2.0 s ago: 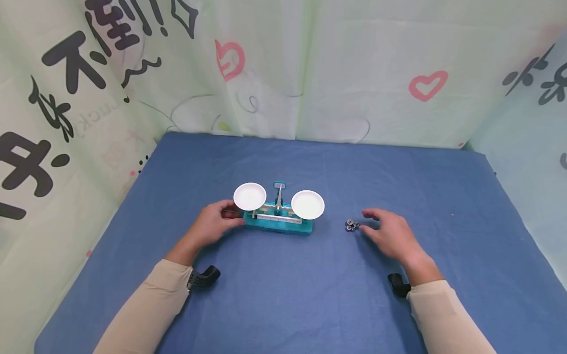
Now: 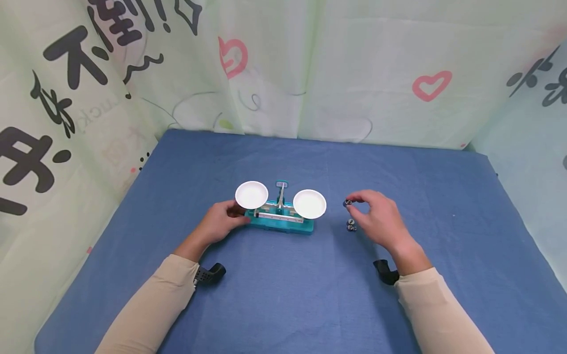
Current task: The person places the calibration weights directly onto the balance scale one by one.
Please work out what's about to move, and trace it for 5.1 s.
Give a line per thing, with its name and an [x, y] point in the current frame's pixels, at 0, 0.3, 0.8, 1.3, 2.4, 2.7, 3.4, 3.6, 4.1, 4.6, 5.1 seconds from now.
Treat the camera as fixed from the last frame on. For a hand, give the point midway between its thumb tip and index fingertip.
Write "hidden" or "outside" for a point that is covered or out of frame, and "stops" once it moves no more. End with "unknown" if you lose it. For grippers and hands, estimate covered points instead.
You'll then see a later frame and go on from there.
small steel calibration weight: [346, 204] [336, 199] [318, 195] [308, 196] [301, 199] stops
right hand: [354, 204] [343, 198] [325, 196] [315, 197] [308, 199] [307, 200] [317, 194] [334, 193] [357, 212] [359, 216] [358, 217]

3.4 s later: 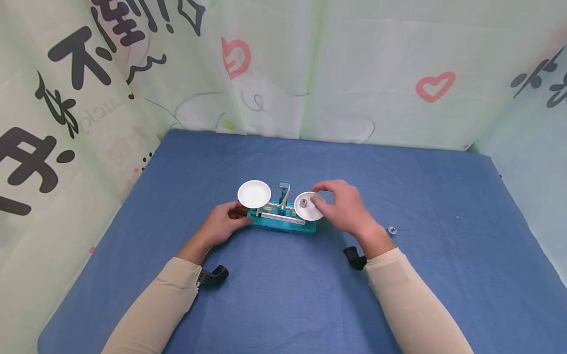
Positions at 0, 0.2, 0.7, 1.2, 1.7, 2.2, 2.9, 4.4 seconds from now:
small steel calibration weight: [353, 223] [353, 223] [353, 223] [353, 223] [352, 221] [351, 217] [351, 214] [316, 196]
right hand: [320, 195] [337, 194] [360, 213] [361, 217] [361, 218] [358, 215] [357, 213] [322, 197]

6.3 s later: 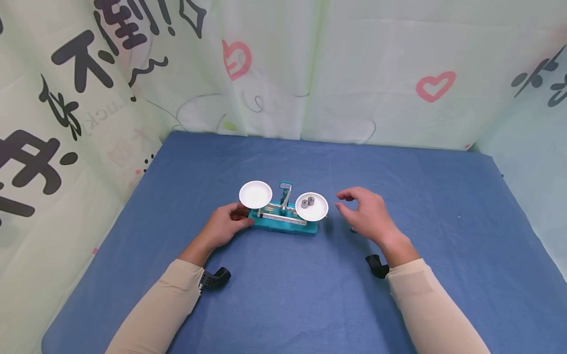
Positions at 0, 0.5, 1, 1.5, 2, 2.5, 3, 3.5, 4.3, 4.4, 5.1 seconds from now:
tiny steel calibration weight: [357, 230] [357, 230] [357, 230] [358, 229] [358, 226] [358, 218] [345, 207] [323, 199] [316, 202] stops
right hand: [345, 200] [364, 218] [365, 226] [363, 227] [364, 225] [366, 217] [353, 206] [332, 199] [323, 201] [323, 201] [333, 196]

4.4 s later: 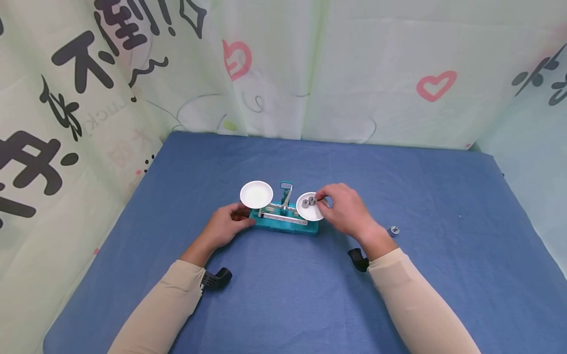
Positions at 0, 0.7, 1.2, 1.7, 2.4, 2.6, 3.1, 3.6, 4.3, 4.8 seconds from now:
small steel calibration weight: [354, 230] [354, 230] [354, 230] [354, 229] [353, 227] [354, 225] [351, 216] [336, 204] [316, 202] [313, 204]
right hand: [324, 201] [334, 195] [352, 209] [359, 222] [360, 226] [360, 225] [356, 215] [342, 204] [323, 203] [320, 204]

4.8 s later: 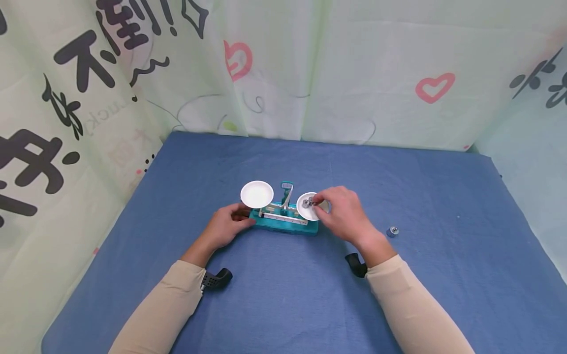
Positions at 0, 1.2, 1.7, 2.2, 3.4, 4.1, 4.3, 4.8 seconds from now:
large steel calibration weight: [392, 232] [392, 232] hidden hidden [391, 231] [376, 218] [365, 214] [342, 197]
right hand: [321, 204] [324, 203] [354, 205] [384, 220] [397, 231] [380, 218] [371, 214] [349, 197]

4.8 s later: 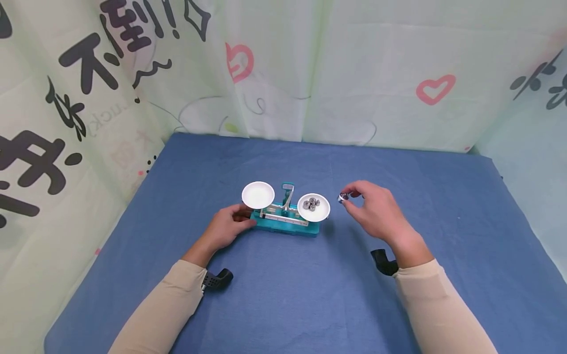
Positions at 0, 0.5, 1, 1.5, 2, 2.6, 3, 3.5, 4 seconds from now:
large steel calibration weight: [343, 198] [314, 176] [279, 177] [261, 184] [258, 186] [257, 189] stops
right hand: [350, 198] [321, 178] [287, 177] [268, 185] [265, 186] [264, 186] [265, 186] [272, 181] [291, 181]

